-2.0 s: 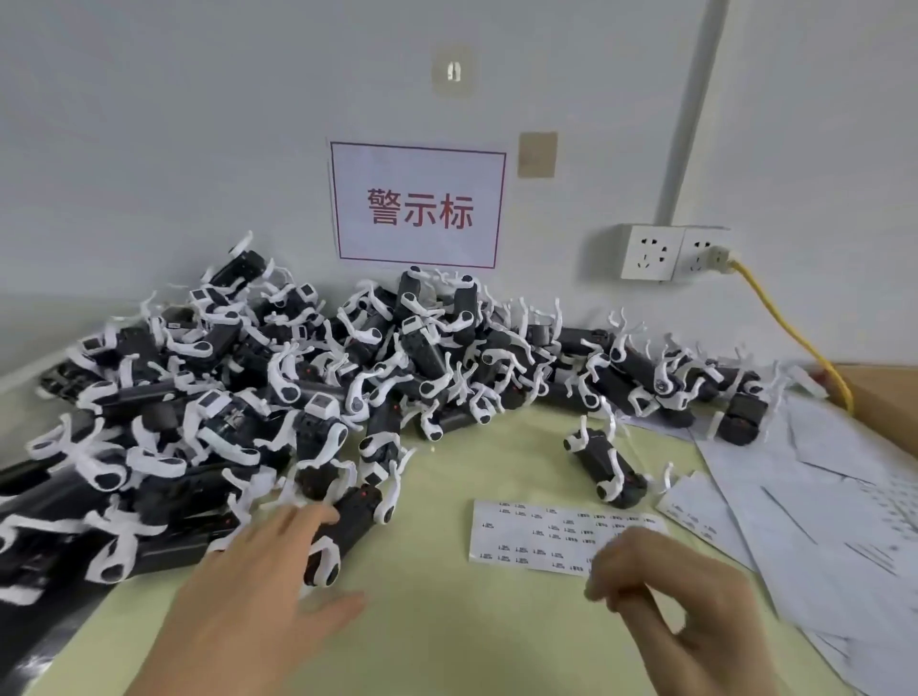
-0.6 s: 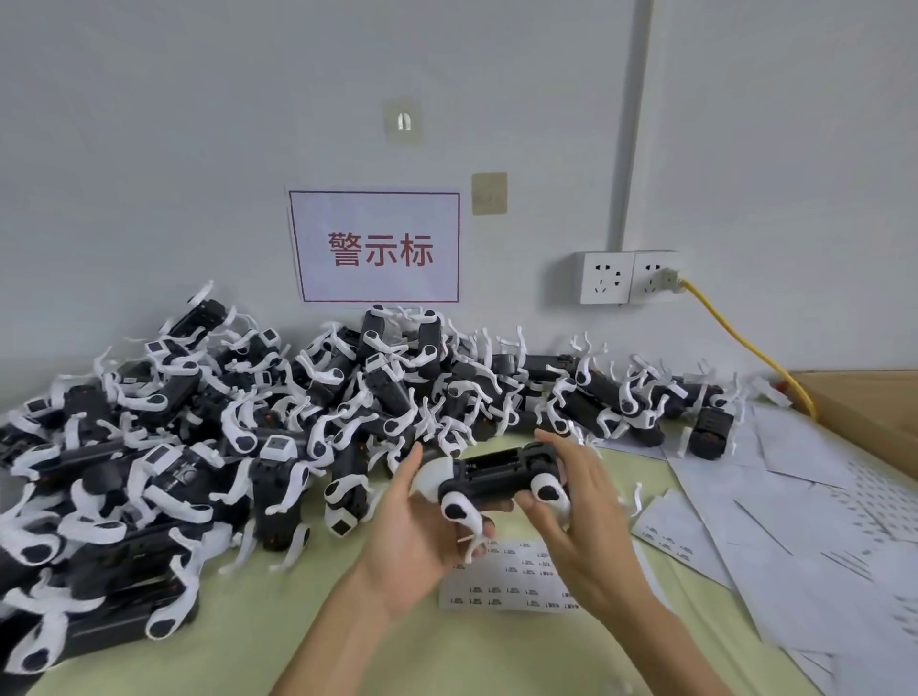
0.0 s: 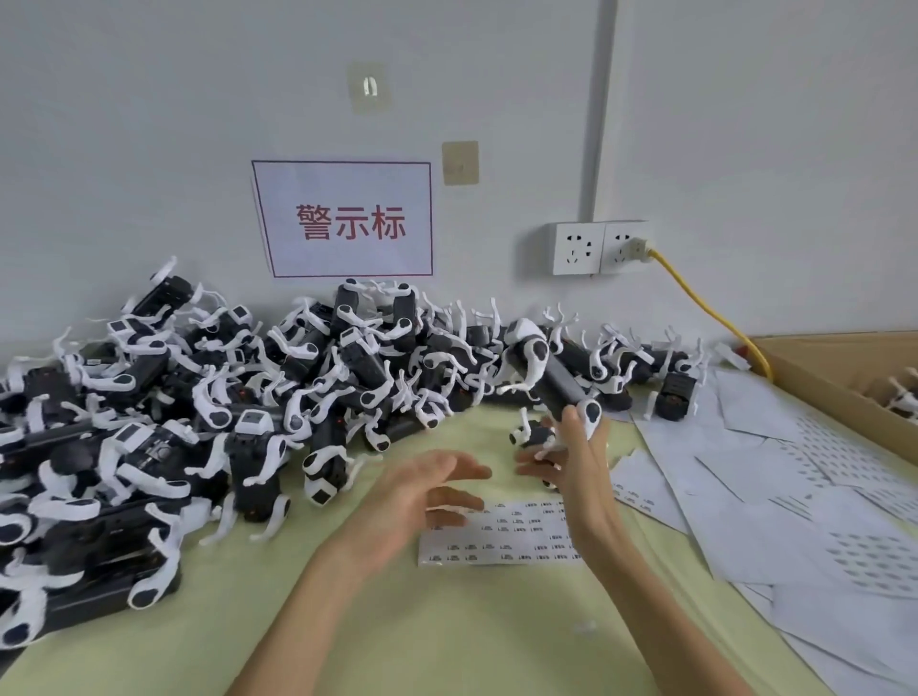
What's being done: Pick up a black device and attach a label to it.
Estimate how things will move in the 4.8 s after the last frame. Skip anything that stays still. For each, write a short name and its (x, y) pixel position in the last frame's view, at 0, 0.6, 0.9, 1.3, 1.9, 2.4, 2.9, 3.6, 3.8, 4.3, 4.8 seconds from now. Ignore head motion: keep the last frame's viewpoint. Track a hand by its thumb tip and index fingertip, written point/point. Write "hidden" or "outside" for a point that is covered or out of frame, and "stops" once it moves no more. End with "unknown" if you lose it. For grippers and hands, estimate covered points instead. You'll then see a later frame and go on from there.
black robot dog device with white legs: (552, 380) (373, 452) (383, 460) (381, 463) (414, 481) (423, 484) (433, 491) (430, 491) (433, 493) (433, 494) (394, 462)
white label sheet: (516, 534) (523, 531) (527, 505) (537, 484) (533, 484) (541, 497) (548, 503) (542, 513) (547, 510) (549, 513) (540, 523)
left hand: (458, 451)/(477, 457) (391, 424)/(409, 434) (418, 440)/(426, 450) (417, 455)/(438, 443) (441, 495)/(474, 453) (455, 490)/(481, 456) (469, 501)/(488, 459) (465, 508)/(486, 459) (472, 514)/(491, 459) (472, 515)/(487, 461) (430, 456)/(429, 443)
right hand: (564, 402)/(562, 400) (474, 522)/(475, 487) (491, 474)/(494, 453) (526, 437)/(519, 435) (490, 459)/(497, 436) (486, 466)/(489, 463) (507, 457)/(502, 466) (494, 464)/(490, 469) (500, 459)/(494, 467) (509, 452)/(502, 460) (523, 454)/(508, 432)

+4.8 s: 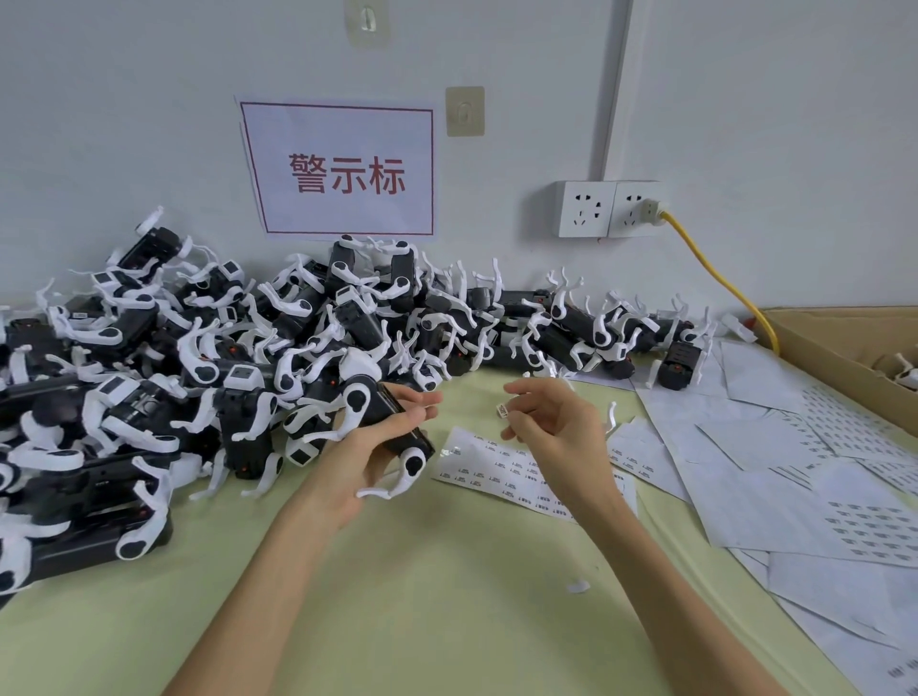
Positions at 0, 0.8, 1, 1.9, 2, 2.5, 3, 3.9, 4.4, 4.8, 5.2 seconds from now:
black robot dog device with white legs: (387, 420) (424, 442) (431, 440) (433, 436) (421, 429) (417, 414) (505, 350) (457, 419) (467, 427) stops
small label sticker: (503, 410) (491, 432) (495, 427) (514, 401) hidden hidden hidden (496, 403) (489, 409) stops
left hand: (425, 415)/(425, 402) (461, 442)/(463, 427) (467, 441)/(472, 417) (463, 426)/(460, 415) (436, 399)/(446, 403) (398, 382)/(448, 390) (442, 424)/(457, 424) (458, 408)/(481, 400) (474, 427)/(488, 410) (476, 436)/(482, 409) (476, 438)/(480, 411)
right hand: (521, 417)/(507, 394) (492, 426)/(494, 402) (511, 407)/(485, 427) (509, 404)/(508, 413) (499, 407)/(501, 409) (443, 456)/(470, 385) (553, 377)/(556, 361) (497, 407)/(497, 414) (492, 408)/(491, 420) stops

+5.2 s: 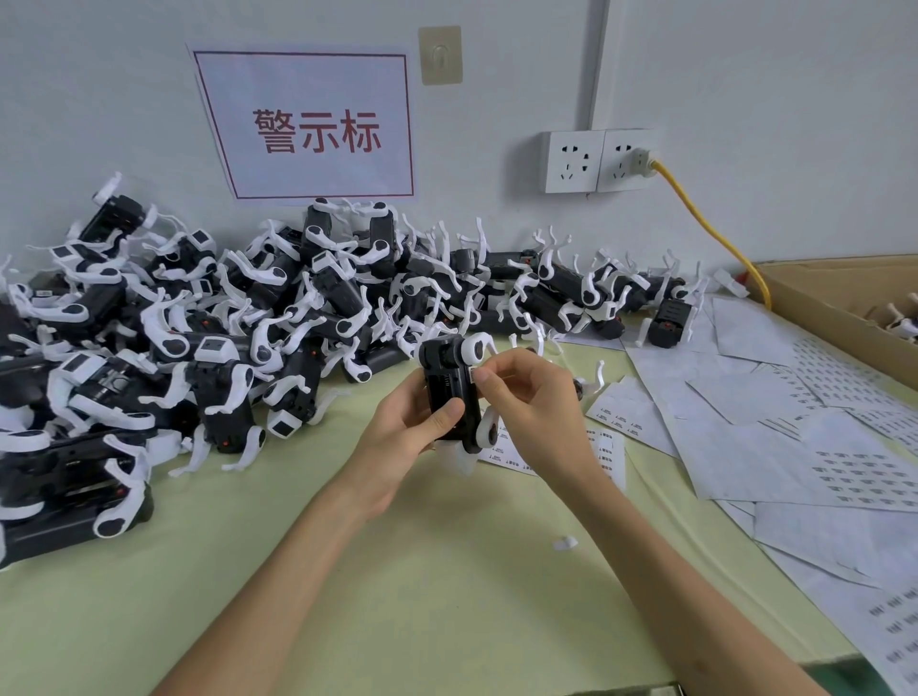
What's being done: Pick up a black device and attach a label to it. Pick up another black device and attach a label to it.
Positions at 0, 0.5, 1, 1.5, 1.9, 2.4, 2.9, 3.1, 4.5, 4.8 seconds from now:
black robot dog device with white legs: (450, 393) (453, 393) (448, 403) (445, 415) (454, 423) (443, 418) (444, 417) (448, 424) (907, 245) hidden
left hand: (459, 402)/(463, 375) (461, 401)/(465, 371) (437, 389)/(482, 390) (463, 371)/(471, 402) (462, 391)/(485, 416) (449, 392)/(465, 415) (452, 382)/(469, 412) (457, 392)/(469, 416) (347, 355)/(385, 370) (370, 359)/(406, 376)
right hand: (478, 370)/(477, 384) (478, 371)/(483, 390) (500, 349)/(487, 364) (488, 363)/(504, 393) (488, 366)/(503, 393) (476, 373)/(492, 398) (475, 375)/(490, 398) (487, 366)/(486, 396) (808, 288)/(771, 267) (642, 317)/(627, 306)

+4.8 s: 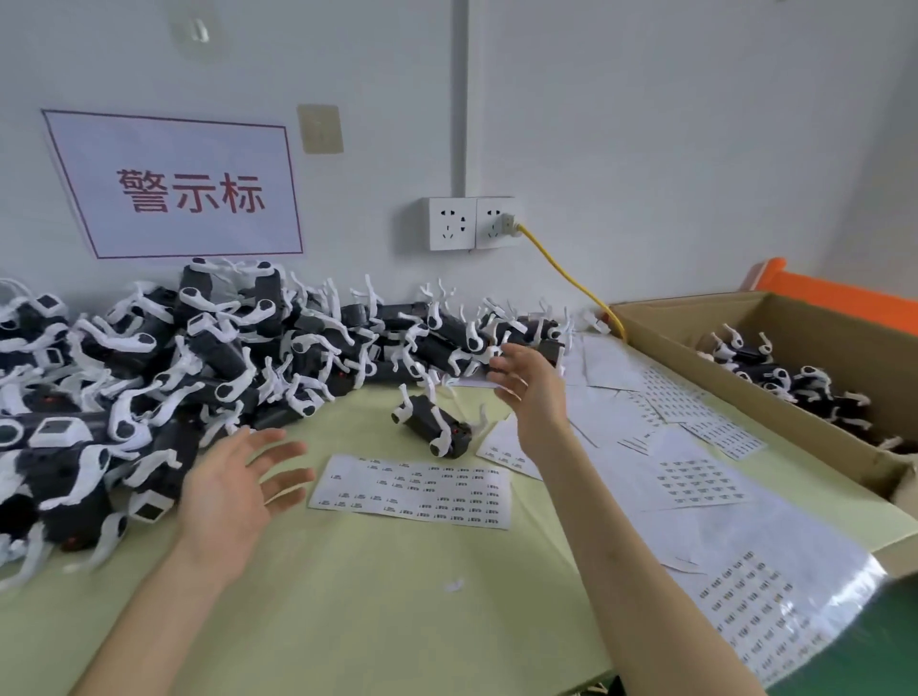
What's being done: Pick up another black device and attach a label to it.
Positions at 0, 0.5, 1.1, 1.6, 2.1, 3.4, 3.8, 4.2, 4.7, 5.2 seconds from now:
black robot dog device with white legs: (432, 422) (431, 415) (356, 449) (346, 440) (384, 403) (402, 408) stops
white label sheet: (413, 491) (413, 491) (413, 491) (413, 491) (413, 491) (392, 495) (366, 524) (366, 523) (352, 533) (352, 533)
left hand: (249, 424)/(289, 438) (310, 452)/(335, 464) (338, 468)/(346, 408) (323, 430)/(346, 433) (322, 454)/(308, 433) (345, 460)/(358, 457) (341, 463)/(360, 453) (345, 464)/(361, 459) (337, 463)/(339, 432) (343, 458)/(347, 461)
right hand: (513, 361)/(500, 352) (434, 416)/(446, 427) (392, 399)/(370, 434) (364, 451)/(357, 404) (390, 413)/(397, 394) (358, 454)/(346, 431) (354, 452)/(352, 441) (368, 442)/(356, 444) (375, 436)/(359, 419) (357, 450)/(346, 436)

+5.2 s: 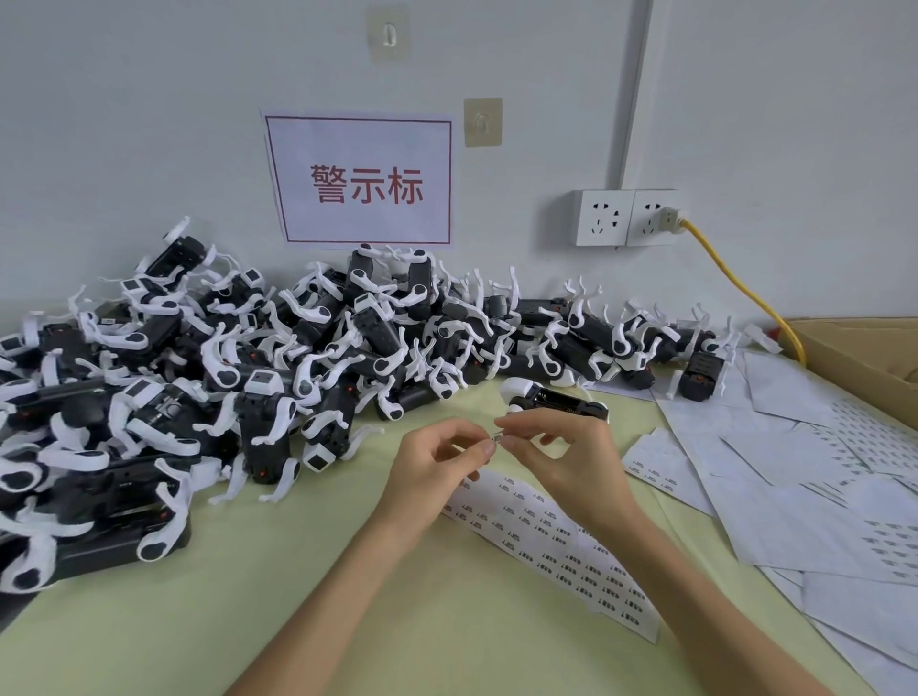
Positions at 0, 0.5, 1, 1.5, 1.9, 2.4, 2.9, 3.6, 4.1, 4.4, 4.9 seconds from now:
black robot dog device with white legs: (556, 405) (556, 405) (553, 408) (554, 399) (508, 452) (470, 429) (475, 435) (485, 443) stops
small label sticker: (496, 436) (493, 454) hidden hidden hidden hidden (511, 418) stops
left hand: (492, 444)/(495, 447) (489, 459)/(489, 459) (499, 487)/(509, 485) (461, 439)/(460, 420) (485, 429)/(509, 451) (488, 419)/(497, 418) (487, 432)/(493, 417) (496, 442)/(499, 423) stops
right hand: (504, 439)/(496, 423) (499, 457)/(496, 456) (540, 433)/(586, 373) (559, 404)/(604, 347) (529, 428)/(545, 364) (545, 397)/(552, 383) (515, 414)/(512, 425) stops

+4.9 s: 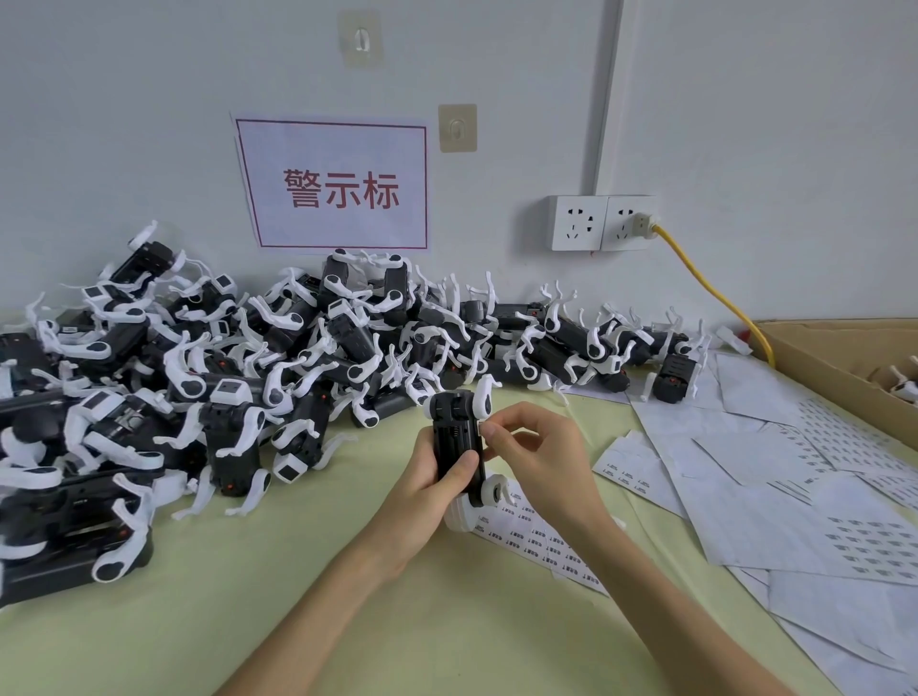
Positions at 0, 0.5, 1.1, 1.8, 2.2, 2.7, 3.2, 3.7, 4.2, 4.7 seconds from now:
black robot dog device with white legs: (458, 451) (459, 451) (461, 452) (468, 457) (470, 457) (467, 456) (452, 447) (482, 421) (557, 364) hidden
small label sticker: (479, 428) (479, 428) (481, 427) (481, 429) (478, 426) (474, 422) (470, 419) (510, 415) hidden hidden
left hand: (469, 453)/(470, 430) (469, 453)/(468, 427) (479, 448)/(484, 424) (473, 437)/(499, 425) (475, 439)/(506, 424) (471, 436)/(505, 436) (455, 429)/(496, 449) (422, 400)/(472, 424) (396, 415)/(430, 425) (436, 441)/(459, 455)
right hand: (486, 426)/(483, 437) (485, 426)/(484, 438) (480, 427)/(498, 445) (483, 431)/(495, 445) (478, 426)/(491, 449) (481, 423)/(496, 441) (531, 401)/(526, 399) (524, 400)/(499, 417) (594, 368)/(562, 379) (638, 376)/(620, 364)

